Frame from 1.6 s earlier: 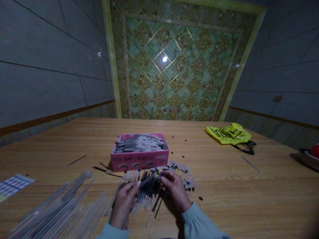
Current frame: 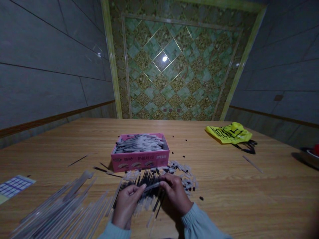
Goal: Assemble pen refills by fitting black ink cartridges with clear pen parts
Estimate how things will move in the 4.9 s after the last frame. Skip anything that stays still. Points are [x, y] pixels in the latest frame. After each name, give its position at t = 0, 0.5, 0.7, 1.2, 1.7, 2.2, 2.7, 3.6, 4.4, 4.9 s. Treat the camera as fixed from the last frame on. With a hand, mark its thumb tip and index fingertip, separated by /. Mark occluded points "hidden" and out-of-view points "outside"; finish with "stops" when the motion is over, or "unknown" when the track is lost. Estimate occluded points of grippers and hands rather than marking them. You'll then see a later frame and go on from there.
clear pen with black refill: [150, 188] [149, 191] [151, 190] [152, 187] [153, 189] [160, 141] [142, 149] hidden hidden hidden
clear pen barrel: hidden hidden hidden hidden hidden hidden hidden hidden [102, 210] [139, 184]
left hand: [145, 184]/[142, 195] [148, 189]/[146, 198] [149, 190]/[149, 194] [148, 189]/[149, 198] [149, 191]/[150, 199] [106, 182]/[117, 176] [148, 203]/[155, 197] [150, 212]/[156, 205] [147, 215]/[155, 198] [138, 181]/[147, 186]
right hand: [162, 182]/[159, 184] [162, 184]/[164, 187] [162, 181]/[165, 185] [162, 179]/[161, 181] [162, 179]/[162, 183] [167, 140]/[166, 142] [149, 154]/[149, 154] [130, 176]/[127, 175] [114, 193]/[112, 193] [142, 184]/[141, 183]

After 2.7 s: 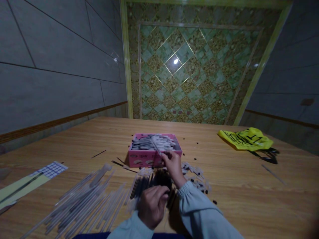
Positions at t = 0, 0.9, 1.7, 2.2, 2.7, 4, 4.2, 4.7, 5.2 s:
clear pen barrel: hidden hidden [122, 198] [156, 179] [145, 177] stops
black ink refill: hidden hidden hidden hidden [163, 201] [148, 178] stops
left hand: [165, 196]/[171, 193] [169, 204]/[172, 200] [166, 206]/[171, 193] [155, 177]/[162, 182] [143, 173]/[147, 173] [147, 175]/[146, 174] [148, 177]/[148, 176] stops
right hand: [164, 153]/[163, 153] [146, 171]/[144, 170] [132, 185]/[130, 185] [159, 179]/[158, 178] [171, 215]/[163, 220] [180, 175]/[182, 173] [181, 172]/[182, 172] [175, 178]/[173, 173] [171, 177]/[173, 177]

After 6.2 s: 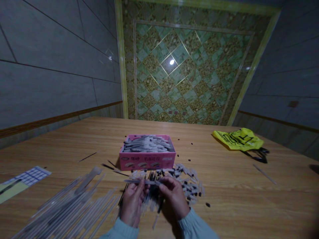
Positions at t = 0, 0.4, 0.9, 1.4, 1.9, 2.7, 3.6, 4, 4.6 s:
small clear pen tip: hidden hidden hidden hidden [169, 184] [158, 184] [156, 185] stops
right hand: [160, 186]/[160, 182] [158, 186]/[160, 183] [168, 184]/[167, 182] [172, 189]/[173, 187] [173, 191]/[171, 191] [158, 186]/[159, 183] [159, 184]/[159, 189] [159, 186]/[160, 189] [158, 186]/[160, 192]

